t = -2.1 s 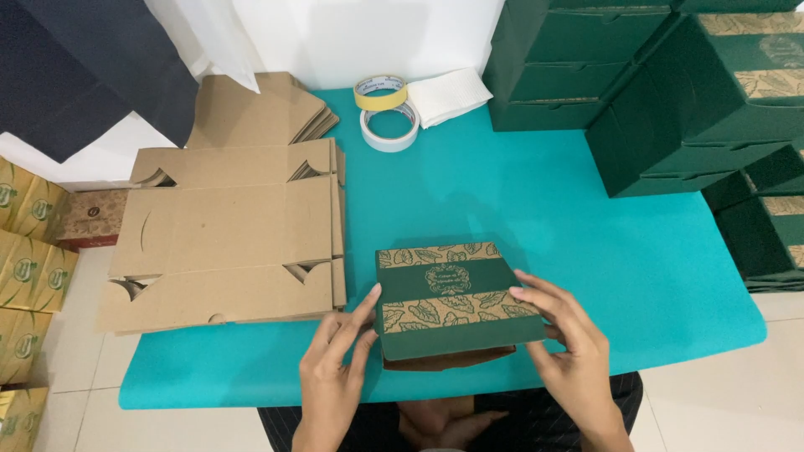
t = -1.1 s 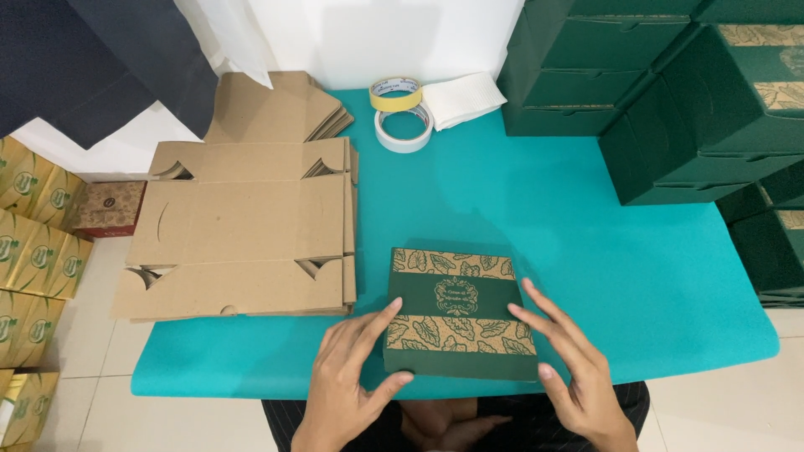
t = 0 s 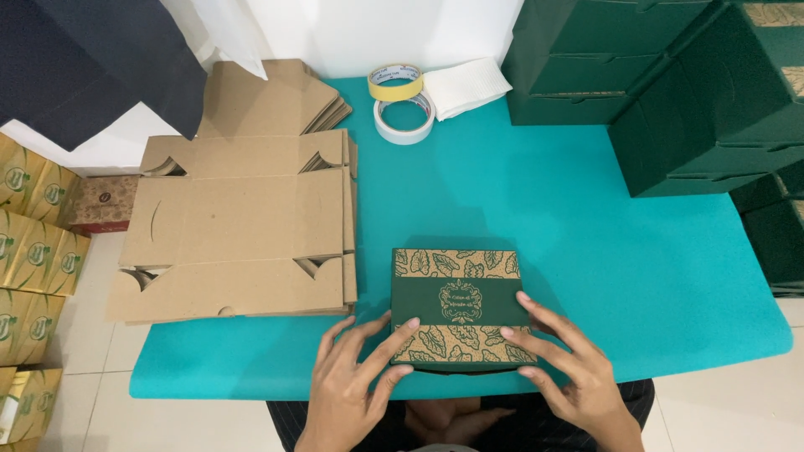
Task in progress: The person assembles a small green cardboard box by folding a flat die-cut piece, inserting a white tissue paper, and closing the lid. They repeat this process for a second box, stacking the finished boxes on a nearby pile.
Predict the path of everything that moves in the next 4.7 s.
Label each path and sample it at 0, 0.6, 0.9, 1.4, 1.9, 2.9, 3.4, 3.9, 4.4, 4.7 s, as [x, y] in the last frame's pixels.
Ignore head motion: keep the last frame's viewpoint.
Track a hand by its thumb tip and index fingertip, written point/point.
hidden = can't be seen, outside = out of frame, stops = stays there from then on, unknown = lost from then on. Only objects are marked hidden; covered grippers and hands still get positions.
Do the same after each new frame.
green box with leaf-patterned lid: [460, 306] [456, 304] [457, 307] [460, 298] [596, 259] outside outside outside stops
die-cut cardboard box blank: [239, 215] [239, 215] [239, 215] [239, 215] [239, 215] [239, 215] [239, 215] [239, 215] [239, 215] [197, 244]
left hand: [407, 363]/[411, 320] [434, 370]/[418, 317] [449, 386]/[423, 326] [434, 358]/[382, 287] [506, 328]/[472, 247] outside outside [670, 290]/[721, 247] [349, 327]/[338, 300] [307, 332]/[271, 268]
right hand: [523, 368]/[505, 334] [499, 373]/[499, 331] [485, 381]/[497, 329] [493, 359]/[497, 316] [594, 315]/[623, 273] outside outside outside [352, 319]/[337, 264] [332, 321]/[324, 272]

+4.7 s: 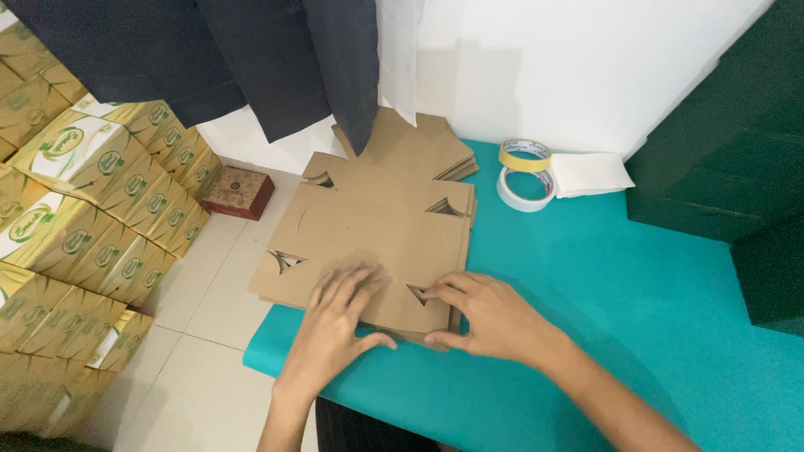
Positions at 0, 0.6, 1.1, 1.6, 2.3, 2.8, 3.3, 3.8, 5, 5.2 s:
die-cut cardboard box blank: [371, 236] [399, 268] [440, 306] [530, 358] [641, 400] [641, 387] [631, 361] [624, 357] [622, 368] [623, 371]
left hand: [397, 345]/[386, 277] [297, 326]/[307, 291] [358, 352]/[372, 323] [497, 451]/[512, 435] [533, 429]/[530, 436] outside/[546, 440] [548, 425]/[517, 397] [541, 442]/[572, 416] [565, 450]/[577, 439] outside
right hand: [425, 341]/[424, 294] [498, 360]/[482, 329] [493, 433]/[500, 375] outside outside outside/[578, 440] [663, 433]/[676, 420] [644, 425]/[644, 395] [762, 451]/[765, 414] [759, 443]/[737, 405]

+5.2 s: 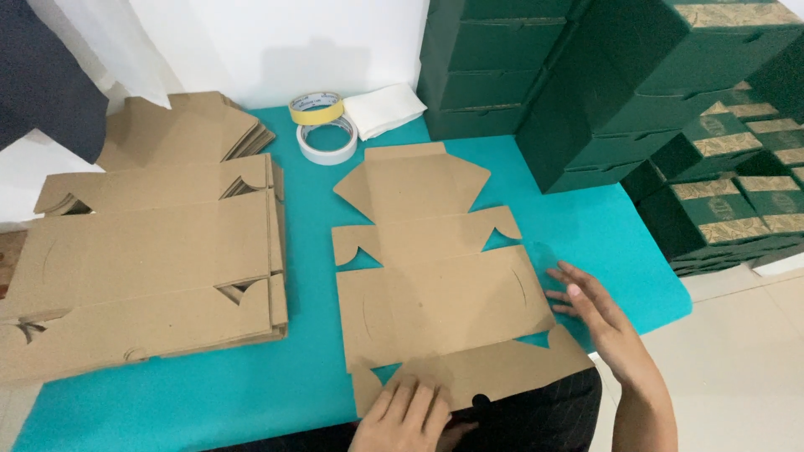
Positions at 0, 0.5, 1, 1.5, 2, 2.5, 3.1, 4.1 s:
left hand: [465, 423]/[438, 399] [401, 365]/[338, 320] [398, 371]/[350, 303] [443, 381]/[417, 323] [431, 340]/[416, 282] [453, 350]/[415, 286] [359, 331]/[331, 286] [369, 260]/[335, 196]
right hand: [572, 287]/[557, 264] [587, 288]/[546, 266] [519, 351]/[509, 290] [485, 366]/[466, 303] [453, 336]/[455, 269] [445, 343]/[457, 282] [526, 307]/[523, 278] [474, 246]/[486, 185]

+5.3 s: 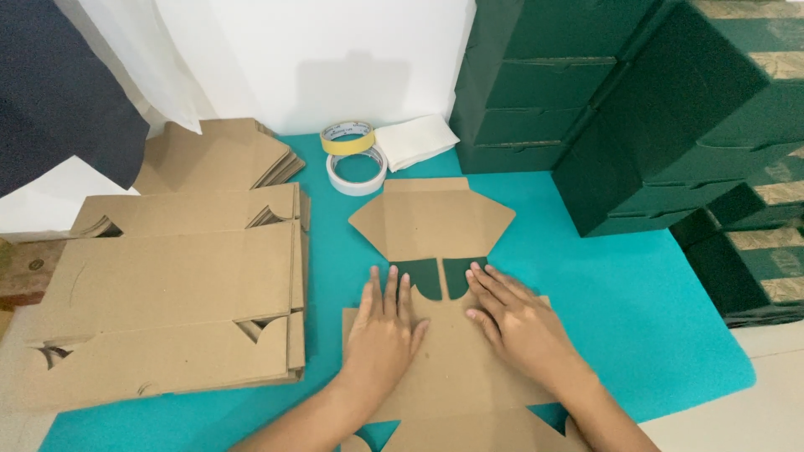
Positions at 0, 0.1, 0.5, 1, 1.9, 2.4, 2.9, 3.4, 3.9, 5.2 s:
die-cut cardboard box blank: [446, 320] [449, 317] [451, 331] [454, 333] [452, 343] [459, 366] [459, 373] [457, 374] [459, 378] [452, 347]
left hand: [427, 325]/[406, 277] [432, 316]/[406, 272] [448, 274]/[430, 246] [385, 280]/[370, 265] [385, 247]/[379, 214] [371, 293]/[405, 278] [387, 378]/[423, 323] [447, 355]/[437, 293] [450, 416]/[446, 305] [334, 431]/[369, 389]
right hand: [469, 314]/[468, 276] [465, 302]/[469, 271] [458, 266]/[450, 244] [512, 266]/[502, 253] [492, 242]/[502, 211] [532, 289]/[506, 266] [521, 345]/[484, 308] [453, 364]/[451, 302] [468, 410]/[460, 287] outside

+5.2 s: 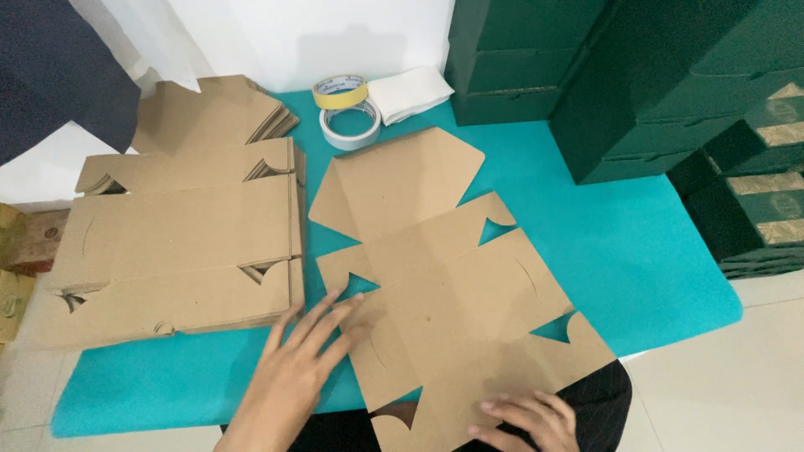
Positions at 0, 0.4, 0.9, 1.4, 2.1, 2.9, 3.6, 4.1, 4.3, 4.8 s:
die-cut cardboard box blank: [442, 286] [440, 266] [467, 250] [456, 250] [397, 254] [383, 239] [378, 241] [379, 241] [380, 243] [379, 247]
left hand: [332, 361]/[363, 324] [367, 342]/[390, 324] [433, 354]/[440, 280] [291, 221]/[262, 178] [406, 368]/[419, 304] [422, 282]/[418, 291] [424, 291]/[418, 294] [427, 290]/[423, 294] [425, 292]/[421, 296] [425, 301]/[423, 300]
right hand: [496, 431]/[469, 427] [511, 395]/[486, 384] [560, 374]/[541, 352] [552, 357]/[536, 336] [532, 323]/[522, 315] [490, 276]/[495, 264] [481, 285]/[479, 283] [476, 284]/[466, 285] [484, 286]/[474, 290] [479, 309]/[486, 285]

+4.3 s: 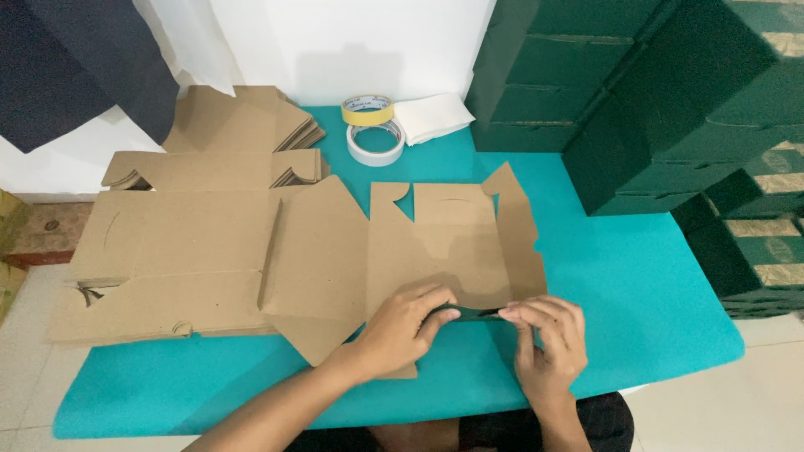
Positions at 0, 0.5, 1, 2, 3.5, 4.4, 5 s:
die-cut cardboard box blank: [415, 259] [410, 263] [409, 268] [419, 266] [450, 261] [471, 259] [473, 259]
left hand: [457, 310]/[451, 315] [456, 319]/[452, 318] [458, 324]/[458, 318] [465, 325]/[469, 321] [453, 337]/[442, 334] [460, 333]/[459, 324] [482, 361]/[442, 358]
right hand: [516, 309]/[506, 311] [505, 332]/[516, 308] [513, 328]/[508, 331] [498, 324]/[484, 304] [503, 333]/[489, 321] [496, 341]/[485, 327] [501, 345]/[494, 328]

